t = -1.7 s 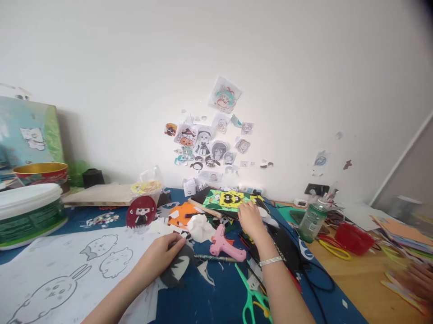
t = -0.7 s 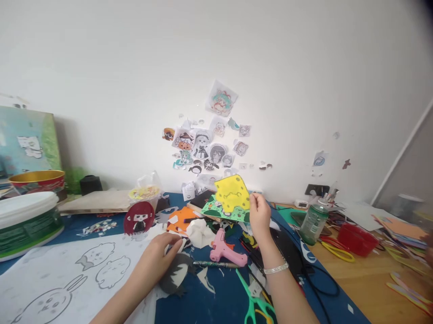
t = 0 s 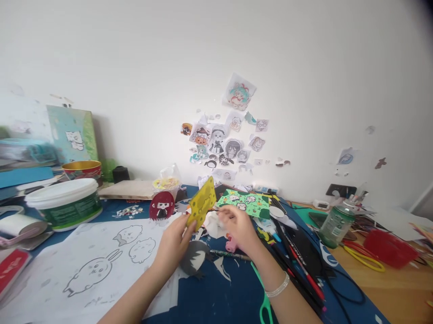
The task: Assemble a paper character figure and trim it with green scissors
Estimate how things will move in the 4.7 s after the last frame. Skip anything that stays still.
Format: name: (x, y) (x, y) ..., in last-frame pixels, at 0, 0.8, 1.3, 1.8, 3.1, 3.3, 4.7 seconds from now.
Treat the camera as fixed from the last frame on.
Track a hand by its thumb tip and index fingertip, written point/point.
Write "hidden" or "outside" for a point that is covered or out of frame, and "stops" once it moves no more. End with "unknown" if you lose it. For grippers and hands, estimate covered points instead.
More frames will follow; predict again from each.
yellow SpongeBob paper card: (202, 202) (207, 217) (207, 217) (209, 215) (244, 200) stops
gray-haired paper character head: (194, 257) (194, 257) (194, 257) (194, 257) (196, 257) (196, 257) (202, 235)
left hand: (197, 222)/(199, 223) (196, 216)/(194, 217) (196, 217)/(195, 214) (198, 218)/(198, 218) (199, 249)/(194, 244) (196, 247)/(197, 238) (204, 234)/(205, 230)
right hand: (219, 213)/(218, 213) (225, 218)/(226, 218) (230, 213)/(229, 214) (231, 209)/(230, 209) (229, 223)/(236, 233) unknown

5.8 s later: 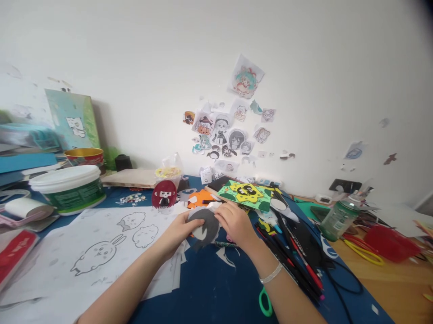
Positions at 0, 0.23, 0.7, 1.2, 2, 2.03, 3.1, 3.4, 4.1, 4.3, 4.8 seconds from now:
left hand: (205, 219)/(207, 218) (205, 216)/(204, 212) (206, 218)/(205, 214) (204, 219)/(204, 217) (204, 220)/(205, 218) (204, 220)/(205, 217) (201, 214)/(202, 221) (198, 211)/(198, 217) (207, 217)/(200, 230) (204, 216)/(200, 229) (203, 214)/(201, 223)
right hand: (217, 214)/(214, 217) (215, 213)/(213, 217) (216, 214)/(215, 220) (222, 209)/(218, 215) (235, 199)/(239, 211) (232, 200)/(237, 212) (208, 219)/(200, 215) (211, 214)/(208, 212) (211, 214)/(204, 211) (211, 216)/(204, 211) (211, 218)/(203, 208)

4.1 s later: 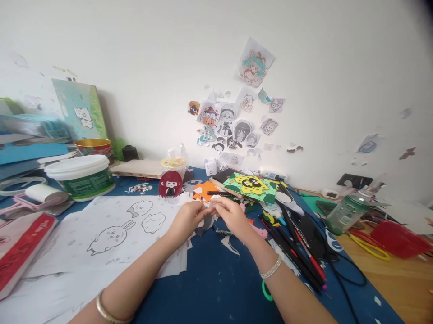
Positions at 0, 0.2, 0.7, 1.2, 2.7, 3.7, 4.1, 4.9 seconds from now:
left hand: (212, 207)/(205, 218) (209, 206)/(205, 218) (208, 204)/(206, 213) (200, 204)/(201, 210) (204, 201)/(201, 213) (203, 198)/(197, 213) (204, 200)/(202, 206) (195, 197)/(192, 200)
right hand: (216, 204)/(209, 201) (216, 206)/(208, 201) (216, 208)/(208, 198) (208, 219)/(198, 203) (212, 205)/(208, 194) (216, 205)/(212, 201) (222, 202)/(220, 208) (225, 201)/(224, 209)

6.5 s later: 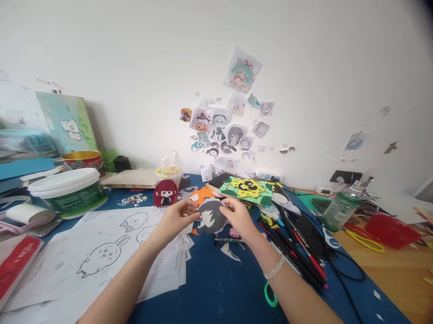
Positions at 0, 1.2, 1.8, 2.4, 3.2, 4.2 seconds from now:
gray-haired paper character head: (212, 216) (211, 215) (212, 215) (209, 216) (212, 216) (212, 206)
left hand: (203, 213)/(199, 209) (200, 208)/(202, 208) (203, 206)/(201, 205) (201, 206)/(200, 210) (204, 207)/(206, 214) (206, 208)/(203, 206)

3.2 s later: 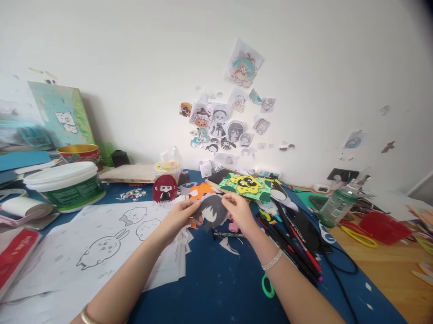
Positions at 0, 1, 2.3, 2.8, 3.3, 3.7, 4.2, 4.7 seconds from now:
gray-haired paper character head: (212, 212) (211, 202) (211, 198) stops
left hand: (204, 203)/(205, 209) (206, 203)/(203, 201) (204, 205)/(197, 199) (200, 201)/(195, 196) (203, 201)/(195, 196) (204, 202)/(196, 197) (202, 200)/(195, 196) (198, 197)/(196, 200)

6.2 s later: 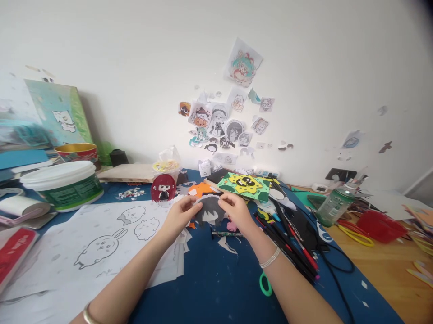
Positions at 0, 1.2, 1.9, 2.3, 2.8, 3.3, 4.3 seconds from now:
left hand: (204, 202)/(202, 203) (208, 210)/(207, 211) (207, 212)/(209, 213) (205, 210)/(206, 209) (204, 206)/(203, 206) (200, 200)/(199, 201) (196, 199)/(193, 206)
right hand: (219, 200)/(220, 205) (213, 209)/(213, 214) (213, 213)/(211, 213) (213, 209)/(212, 211) (225, 191)/(225, 204) (218, 200)/(218, 199) (222, 198)/(225, 200)

